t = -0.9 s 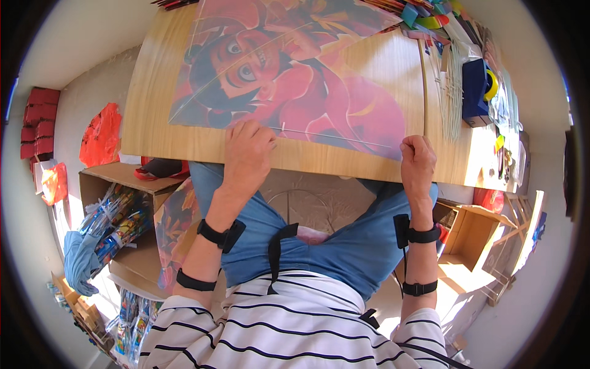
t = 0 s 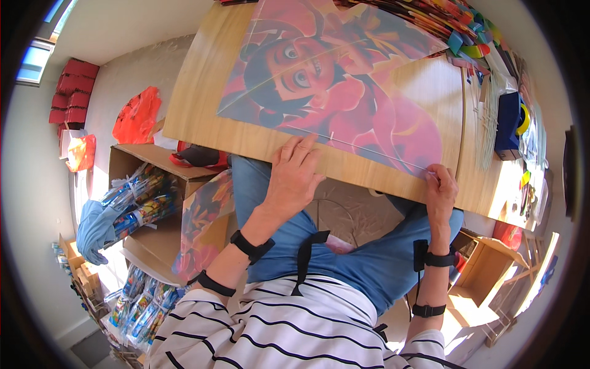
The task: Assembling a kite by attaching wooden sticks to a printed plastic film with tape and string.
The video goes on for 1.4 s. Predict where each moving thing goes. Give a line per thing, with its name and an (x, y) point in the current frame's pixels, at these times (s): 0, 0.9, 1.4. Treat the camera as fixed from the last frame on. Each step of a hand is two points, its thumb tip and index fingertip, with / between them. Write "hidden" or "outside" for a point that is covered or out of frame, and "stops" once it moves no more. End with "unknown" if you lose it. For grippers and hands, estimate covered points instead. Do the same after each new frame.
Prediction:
right hand: (432, 176)/(433, 169) (430, 179)/(430, 174) (439, 183)/(439, 180)

